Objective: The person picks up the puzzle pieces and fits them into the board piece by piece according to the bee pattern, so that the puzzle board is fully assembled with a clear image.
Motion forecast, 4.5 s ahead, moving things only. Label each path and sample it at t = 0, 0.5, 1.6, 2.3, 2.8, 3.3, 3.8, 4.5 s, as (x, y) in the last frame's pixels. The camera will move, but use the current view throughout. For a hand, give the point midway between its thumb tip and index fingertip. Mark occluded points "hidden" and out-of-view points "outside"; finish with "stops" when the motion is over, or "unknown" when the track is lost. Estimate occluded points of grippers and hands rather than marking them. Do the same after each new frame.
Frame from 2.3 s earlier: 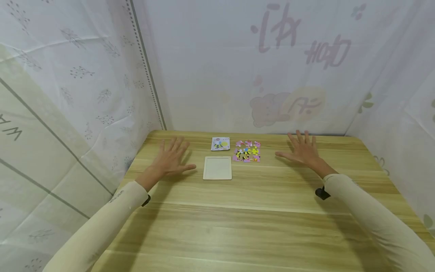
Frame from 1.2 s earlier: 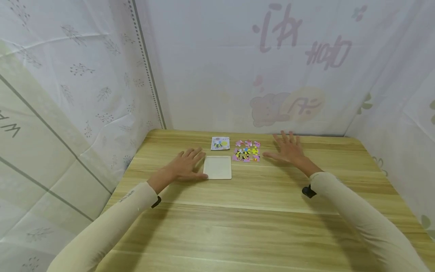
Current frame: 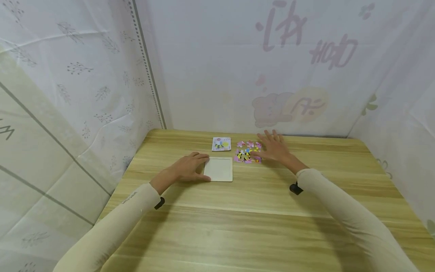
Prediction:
right hand: (251, 144) (245, 143) (238, 144) (237, 145) stops

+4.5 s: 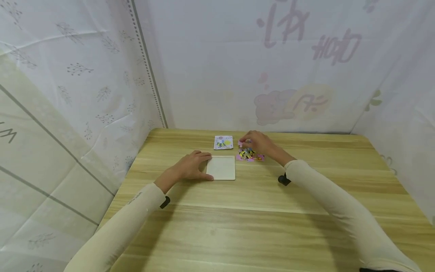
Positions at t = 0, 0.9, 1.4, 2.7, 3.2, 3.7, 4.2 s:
pink corner puzzle piece: (241, 144) (232, 152) (225, 158) (214, 161) stops
right hand: (237, 144) (228, 153) (221, 158) (210, 161) (209, 161) (211, 159) (225, 153)

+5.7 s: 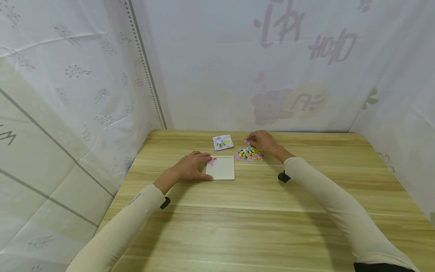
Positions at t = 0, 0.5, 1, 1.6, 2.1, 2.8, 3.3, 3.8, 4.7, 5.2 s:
pink edge puzzle piece: (248, 142) (248, 141) (245, 143) (240, 149) (234, 153) (224, 158) (219, 161) stops
right hand: (244, 142) (243, 142) (242, 144) (236, 150) (229, 155) (222, 159) (217, 162) (215, 162) (221, 158) (236, 147)

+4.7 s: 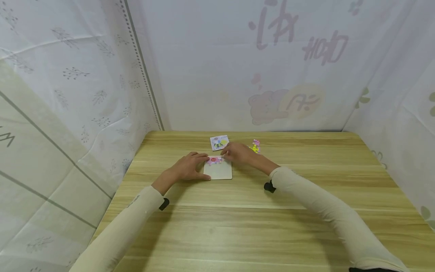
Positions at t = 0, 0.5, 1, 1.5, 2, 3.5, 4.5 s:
pink and yellow corner puzzle piece: (256, 142) (256, 142) (256, 142) (256, 142) (256, 141) (240, 147) (230, 158)
right hand: (219, 157) (233, 147) (246, 142) (252, 143) (251, 143) (237, 151) (227, 158)

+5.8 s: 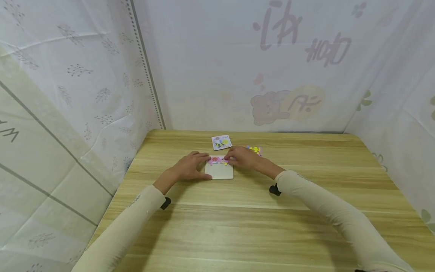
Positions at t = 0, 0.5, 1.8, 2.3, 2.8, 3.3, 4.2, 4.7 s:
bee-striped edge puzzle piece: (239, 151) (239, 151) (239, 151) (239, 151) (239, 151) (238, 151) (225, 159) (218, 162)
right hand: (221, 162) (221, 162) (230, 152) (235, 151) (234, 151) (233, 151) (222, 160) (215, 163)

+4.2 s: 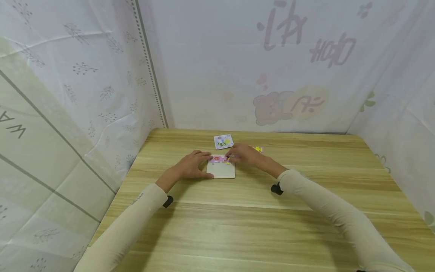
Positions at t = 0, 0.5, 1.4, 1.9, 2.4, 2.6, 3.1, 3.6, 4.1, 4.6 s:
bee-striped edge puzzle piece: (227, 159) (220, 162) (212, 165) stops
right hand: (224, 159) (217, 163) (208, 166) (208, 167) (208, 167) (208, 167) (209, 167) (222, 158) (236, 152) (245, 150)

